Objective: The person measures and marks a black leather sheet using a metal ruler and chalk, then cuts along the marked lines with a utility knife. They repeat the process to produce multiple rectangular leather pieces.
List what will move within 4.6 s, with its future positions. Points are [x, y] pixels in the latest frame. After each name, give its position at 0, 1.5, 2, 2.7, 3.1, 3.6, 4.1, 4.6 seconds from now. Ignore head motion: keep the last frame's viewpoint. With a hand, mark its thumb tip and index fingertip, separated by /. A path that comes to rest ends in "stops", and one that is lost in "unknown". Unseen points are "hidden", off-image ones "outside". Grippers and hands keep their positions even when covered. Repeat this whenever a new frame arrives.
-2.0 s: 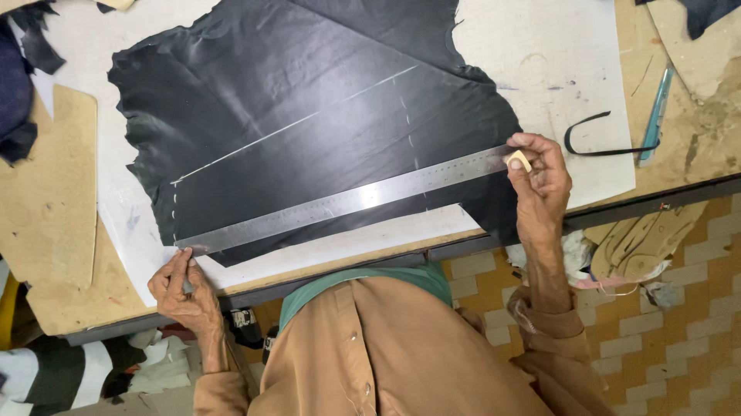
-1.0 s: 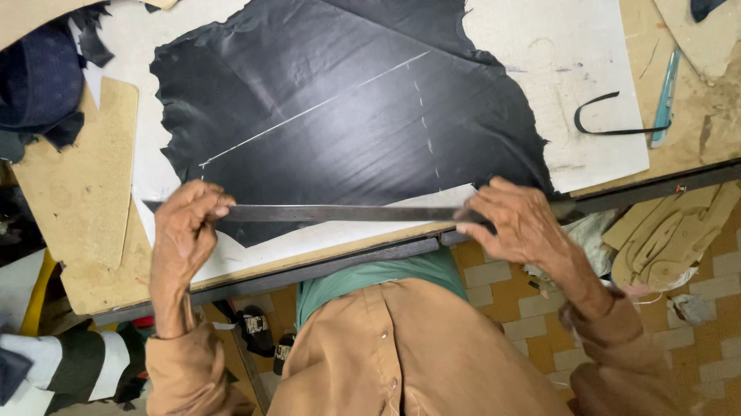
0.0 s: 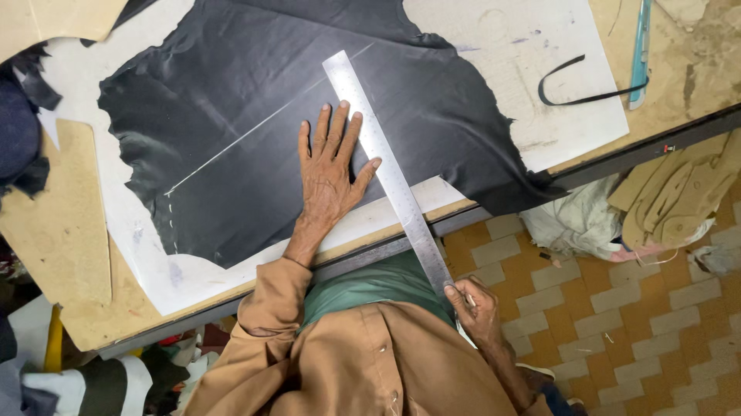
metal ruler: [396, 187] [399, 188] [400, 187] [397, 181] [402, 183] [426, 165] [276, 244] [198, 268]
pale yellow chalk: hidden [478, 160] [368, 59] [412, 175] [494, 261] hidden hidden hidden
left hand: [381, 161]/[359, 115] [388, 161]/[368, 114] [389, 160]/[370, 114] [389, 161]/[370, 115] [391, 159]/[372, 113] [376, 170]/[348, 125] [193, 239]/[172, 215] [175, 229]/[158, 198]
right hand: [449, 288]/[453, 296] [484, 165]/[485, 151] [365, 62]/[369, 43] [412, 181]/[410, 171] [500, 250]/[494, 249] [445, 281]/[462, 279] [317, 341]/[325, 319] [220, 357]/[236, 337]

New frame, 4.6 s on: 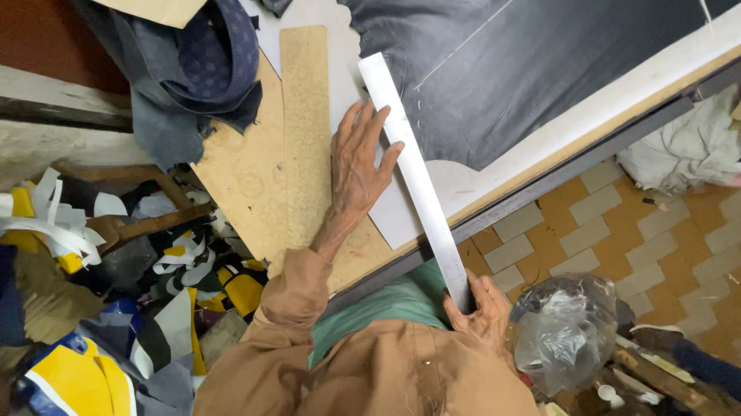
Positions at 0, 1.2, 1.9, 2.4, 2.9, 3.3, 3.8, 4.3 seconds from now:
metal ruler: [421, 191] [405, 177] [413, 206] [415, 211] [416, 207] [415, 207] [407, 190] [476, 194]
pale yellow chalk: hidden hidden [502, 252] [438, 99] [424, 83] [428, 167] hidden hidden
left hand: [401, 144]/[385, 109] [406, 142]/[404, 102] [408, 142]/[409, 101] [409, 142]/[409, 102] [407, 144]/[409, 102] [408, 144]/[409, 102] [402, 145]/[405, 103] [399, 143]/[373, 94]
right hand: [447, 299]/[464, 272] [404, 280]/[422, 265] [498, 258]/[513, 233] [437, 106]/[445, 85] [425, 89]/[431, 70] [432, 172]/[433, 157] [402, 307]/[426, 287] [488, 313]/[506, 304]

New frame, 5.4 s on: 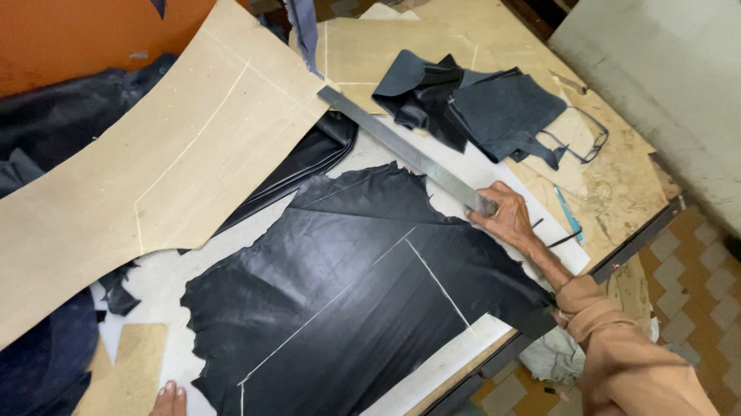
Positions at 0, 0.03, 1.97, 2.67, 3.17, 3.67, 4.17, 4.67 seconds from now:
metal ruler: [405, 150] [404, 150] [472, 172] stops
blue utility knife: [568, 214] [568, 214] [614, 196] [430, 249] [422, 248] [428, 261] [450, 292] [554, 289]
left hand: [197, 360]/[192, 355] [196, 363]/[191, 355] [383, 336]/[365, 318] [403, 255]/[404, 225] [404, 258]/[406, 225] [406, 259]/[407, 224] [405, 258]/[405, 222] [396, 270]/[388, 251]
right hand: [467, 213]/[473, 193] [465, 209]/[472, 188] [612, 184]/[607, 184] [429, 256]/[421, 238] [422, 257]/[416, 239] [438, 282]/[429, 261] [462, 315]/[452, 292] [540, 304]/[548, 291]

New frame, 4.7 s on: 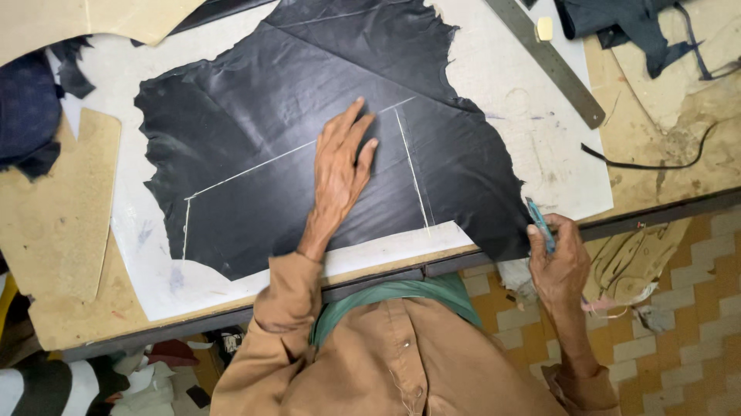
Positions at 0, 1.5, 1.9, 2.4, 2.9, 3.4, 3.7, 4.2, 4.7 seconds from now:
blue utility knife: [541, 225] [485, 63] [403, 156] [216, 257] [203, 219] [206, 236] [195, 302] [259, 287] [317, 196]
chalk-marked black leather sheet: [295, 196] [330, 192] [297, 200] stops
left hand: [372, 143]/[369, 119] [329, 202]/[312, 184] [246, 211]/[242, 193] [190, 213]/[177, 172] [197, 212]/[204, 182] [204, 211]/[218, 195] [202, 210]/[215, 193] [194, 174]/[156, 130] [184, 176]/[176, 179]
right hand: [519, 233]/[537, 223] [482, 47]/[479, 39] [397, 153]/[396, 152] [209, 248]/[223, 224] [199, 225]/[208, 208] [202, 233]/[208, 218] [191, 307]/[199, 283] [252, 290]/[264, 271] [311, 199]/[310, 186]

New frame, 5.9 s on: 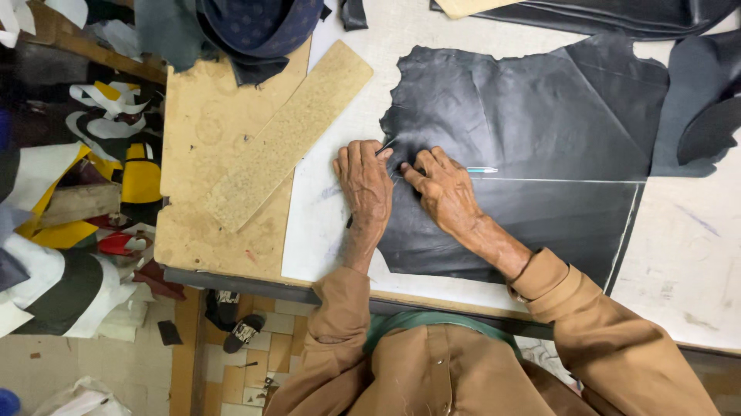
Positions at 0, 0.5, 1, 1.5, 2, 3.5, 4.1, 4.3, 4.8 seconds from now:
blue utility knife: [475, 170] [542, 174] [559, 174] [622, 177] [689, 187] [617, 218] [672, 234] outside outside
ragged black leather offcut: [521, 110] [518, 110] [510, 109] [505, 111] [501, 113] [551, 96] stops
left hand: [389, 148]/[380, 149] [381, 147]/[373, 149] [373, 147]/[364, 148] [367, 147]/[357, 150] [361, 149]/[352, 152] [410, 154]/[399, 118] [415, 208]/[408, 187] [407, 208]/[401, 187] [417, 209]/[405, 186]
right hand: [418, 179]/[402, 166] [480, 179]/[464, 164] [496, 178]/[486, 166] [554, 177]/[544, 168] [619, 182]/[611, 175] [612, 220]/[619, 213] [670, 229]/[675, 228] outside outside

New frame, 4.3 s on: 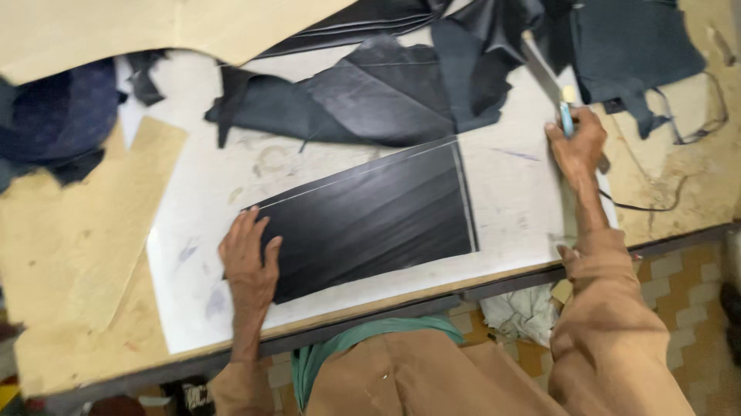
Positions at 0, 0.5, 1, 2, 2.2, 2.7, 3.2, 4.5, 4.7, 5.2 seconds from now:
blue utility knife: [567, 119] [593, 126] [568, 195] [363, 262] [402, 249] [465, 161] [406, 142] [365, 169] [359, 173] [343, 183]
ragged black leather offcut: [347, 98] [347, 98] [347, 98] [347, 98] [347, 98] [347, 98] [353, 97] [370, 53] stops
tan cardboard strip template: [130, 222] [130, 222] [130, 222] [197, 196] [245, 209] [353, 201] [350, 200] [353, 196] [361, 192] [359, 196]
left hand: [277, 239]/[264, 222] [281, 237]/[263, 220] [141, 261]/[82, 243] [225, 239]/[212, 223] [274, 257]/[251, 235] [262, 245]/[253, 233] [298, 246]/[259, 217] [352, 249]/[319, 220] [374, 246]/[340, 216] [375, 248]/[347, 218]
right hand: [543, 118]/[561, 108] [576, 127]/[583, 115] [553, 150]/[552, 141] [348, 273]/[341, 249] [378, 257]/[378, 242] [448, 167]/[452, 157] [404, 133]/[401, 119] [411, 169]/[390, 155] [322, 196]/[298, 189] [305, 207]/[281, 194]

